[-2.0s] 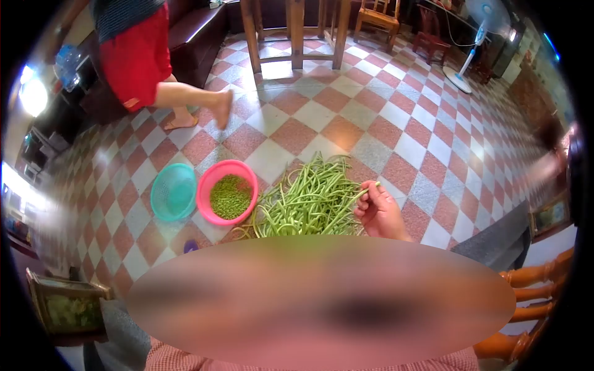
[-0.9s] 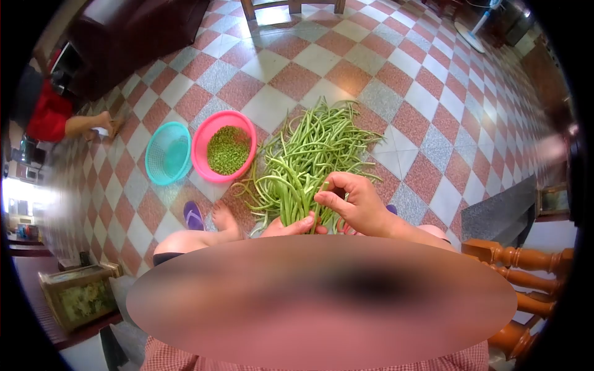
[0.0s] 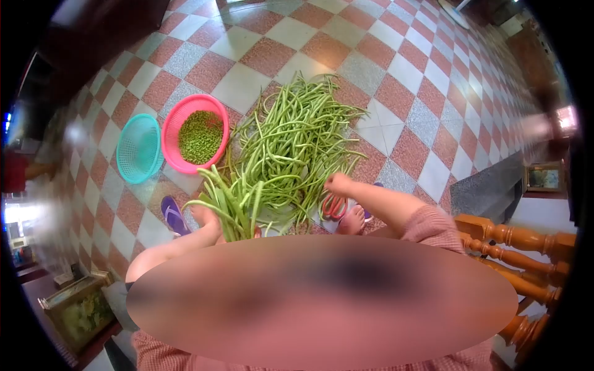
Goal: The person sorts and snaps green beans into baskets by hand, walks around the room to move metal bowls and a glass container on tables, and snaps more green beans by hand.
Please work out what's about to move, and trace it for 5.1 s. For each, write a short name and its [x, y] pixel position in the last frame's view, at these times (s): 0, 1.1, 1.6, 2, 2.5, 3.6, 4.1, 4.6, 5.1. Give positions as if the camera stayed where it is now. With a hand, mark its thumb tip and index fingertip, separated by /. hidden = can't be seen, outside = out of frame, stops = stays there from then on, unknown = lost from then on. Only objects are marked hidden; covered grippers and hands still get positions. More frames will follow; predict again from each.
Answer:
bunch of long green beans: [234, 213] [233, 215] [235, 211] [228, 204] [216, 203] [261, 211] [250, 204] [265, 210] [165, 212]
single green bean: hidden hidden hidden hidden hidden [304, 186] [293, 202] [286, 182] [177, 178]
left hand: [260, 239]/[260, 243] [250, 209]/[250, 220] [248, 205]/[246, 218] [240, 199]/[241, 211] [230, 196]/[231, 211] [289, 224]/[286, 214] [284, 214]/[281, 208] [291, 227]/[288, 218] [191, 216]/[198, 203]
right hand: [323, 185]/[325, 186] [319, 180]/[318, 182] [276, 187]/[283, 173] [330, 175]/[327, 172] [291, 148]/[286, 152] [315, 168]/[300, 176] [298, 202]/[282, 196] [290, 217]/[283, 212] [309, 121]/[315, 111]

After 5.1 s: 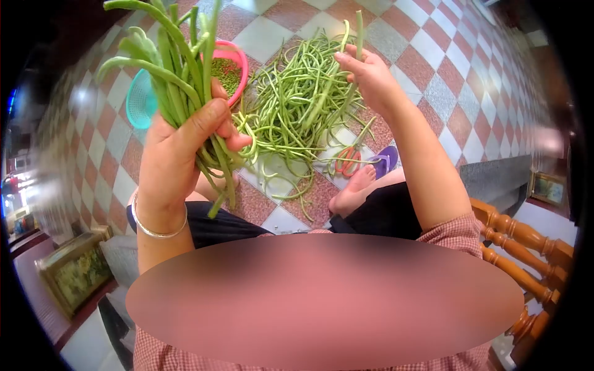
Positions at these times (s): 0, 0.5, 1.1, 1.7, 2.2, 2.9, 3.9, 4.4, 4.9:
bunch of long green beans: [186, 97] [145, 101] [239, 98] [261, 105] [183, 95] [198, 104] [174, 92] [149, 95] [257, 90]
single green bean: hidden [285, 150] [253, 137] hidden hidden hidden hidden hidden hidden
single green bean: hidden hidden hidden hidden hidden hidden [280, 169] [354, 88] [338, 76]
left hand: [216, 102]/[224, 94] [164, 88]/[172, 81] [267, 105]/[272, 106] [266, 106]/[278, 107] [178, 73]/[191, 70] [213, 89]/[219, 82] [189, 78]/[196, 74] [167, 68]/[166, 62] [293, 101]/[290, 95]
right hand: [338, 57]/[343, 52] [303, 154]/[306, 147] [337, 111]/[341, 112] [365, 85]/[365, 82] [339, 163]/[339, 159] [286, 84]/[279, 86] [296, 172]/[293, 172] [352, 85]/[347, 83] [340, 107]/[334, 100]

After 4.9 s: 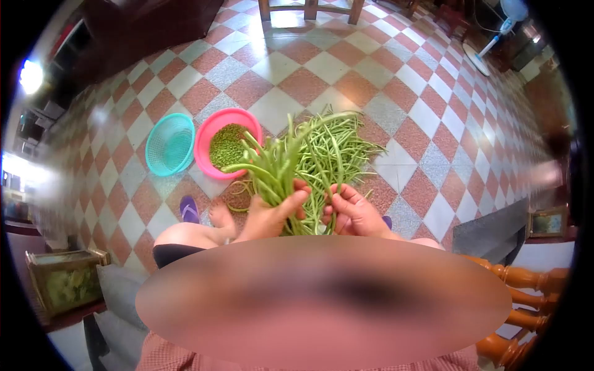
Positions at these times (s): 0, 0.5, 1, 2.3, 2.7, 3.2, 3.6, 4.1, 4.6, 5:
bunch of long green beans: [277, 181] [292, 193] [285, 201] [181, 180] [260, 142] [246, 140] [234, 154] [264, 154] [176, 191] [76, 245]
long pale green bean: hidden hidden hidden hidden hidden hidden hidden [283, 194] [331, 128] [358, 165]
single green bean: [338, 172] [311, 181] hidden hidden hidden hidden hidden hidden hidden hidden
left hand: [302, 194]/[300, 186] [302, 200]/[309, 199] [280, 204]/[288, 206] [174, 181]/[183, 171] [201, 176]/[210, 172] [189, 179]/[195, 171] [188, 180]/[195, 171] [209, 173]/[218, 168] [166, 168]/[187, 175] [88, 201]/[96, 202]
right hand: [337, 197]/[333, 190] [317, 217]/[310, 217] [300, 235]/[297, 239] [345, 195]/[348, 195] [310, 201]/[312, 203] [303, 186]/[307, 183] [348, 195]/[347, 197] [292, 203]/[295, 200] [340, 133]/[330, 143] [363, 161]/[353, 170]

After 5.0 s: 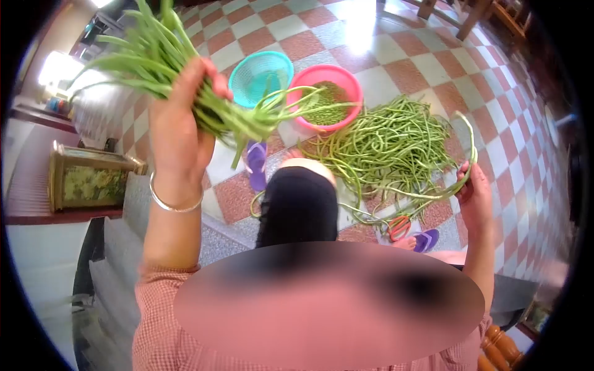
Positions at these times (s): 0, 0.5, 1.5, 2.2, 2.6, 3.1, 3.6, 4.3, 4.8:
bunch of long green beans: [186, 93] [277, 177] [289, 139] stops
long pale green bean: [471, 165] [437, 155] [443, 152] [469, 166] [480, 170] [473, 170] [489, 149] [463, 151] [464, 160]
single green bean: hidden hidden [257, 203] [233, 163] [230, 86] hidden hidden hidden hidden
left hand: [204, 66]/[214, 73] [284, 160]/[283, 162] [251, 197]/[252, 198] [232, 167]/[234, 166] [260, 58]/[265, 57] [286, 168]/[284, 157] [466, 174]/[461, 168] [444, 161]/[434, 162] [455, 167]/[448, 178]
right hand: [475, 164]/[465, 168] [438, 162]/[432, 166] [443, 162]/[436, 161] [468, 178]/[460, 175] [486, 167]/[475, 169] [488, 159]/[483, 154] [494, 153]/[489, 149] [493, 146]/[485, 146] [493, 144]/[486, 140]

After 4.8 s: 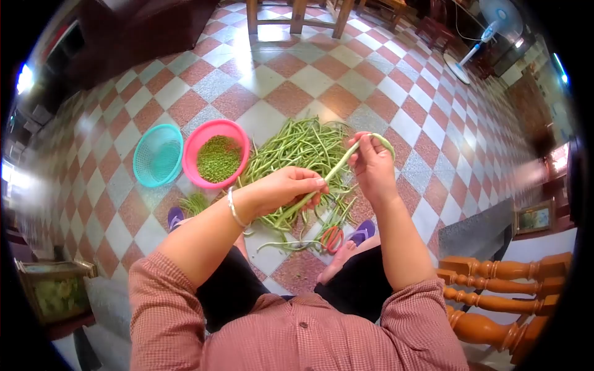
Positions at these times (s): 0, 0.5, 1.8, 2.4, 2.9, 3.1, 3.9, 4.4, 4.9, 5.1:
long pale green bean: [334, 171] [331, 176] [336, 184] [334, 190] [340, 173] [342, 171] [342, 175] [343, 175] [344, 172] [355, 163]
handful of snapped bean pieces: hidden hidden hidden [290, 194] [296, 199] [290, 187] [296, 190] [301, 213] [301, 189] [292, 183]
left hand: [323, 183]/[324, 194] [319, 184]/[326, 198] [319, 183]/[321, 204] [304, 164]/[310, 179] [310, 181]/[309, 192] [287, 153]/[292, 167] [316, 197]/[312, 191] [317, 223]/[322, 215] [322, 194]/[321, 194] [289, 163]/[296, 165]
right hand: [363, 138]/[355, 138] [353, 156]/[344, 157] [352, 168]/[347, 173] [344, 178]/[340, 179] [354, 168]/[350, 170] [349, 171]/[343, 170] [339, 178]/[335, 176] [358, 157]/[354, 163] [356, 162]/[351, 163] [365, 154]/[360, 157]

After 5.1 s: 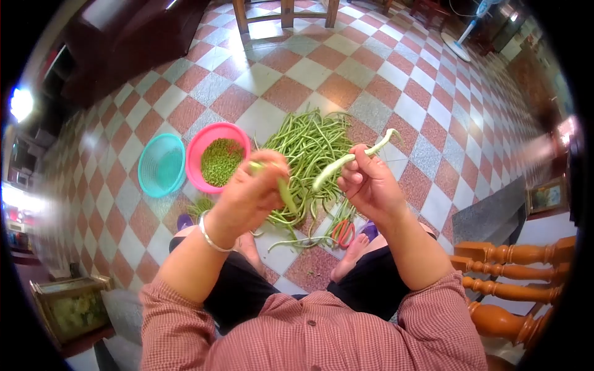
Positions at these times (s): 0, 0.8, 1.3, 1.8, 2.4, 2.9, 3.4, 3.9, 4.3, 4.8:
long pale green bean: [353, 158] [345, 164] [348, 165] [328, 185] [346, 159] [327, 165] [354, 146] [305, 192] hidden hidden
handful of snapped bean pieces: [281, 188] [246, 165] [294, 203] [284, 196] [250, 172] [293, 205] [269, 181] [273, 213] [204, 171] [158, 170]
left hand: [275, 168]/[283, 169] [244, 133]/[260, 146] [317, 191]/[315, 196] [289, 161]/[297, 169] [247, 141]/[253, 146] [314, 188]/[312, 194] [274, 143]/[284, 155] [307, 178]/[311, 188] [198, 141]/[216, 146] [148, 154]/[154, 165]
right hand: [363, 148]/[357, 151] [358, 156]/[354, 158] [331, 178]/[329, 175] [334, 175]/[329, 175] [359, 155]/[357, 155] [343, 163]/[343, 161] [365, 146]/[362, 147] [314, 181]/[318, 179] [287, 212]/[287, 209] [333, 233]/[321, 220]

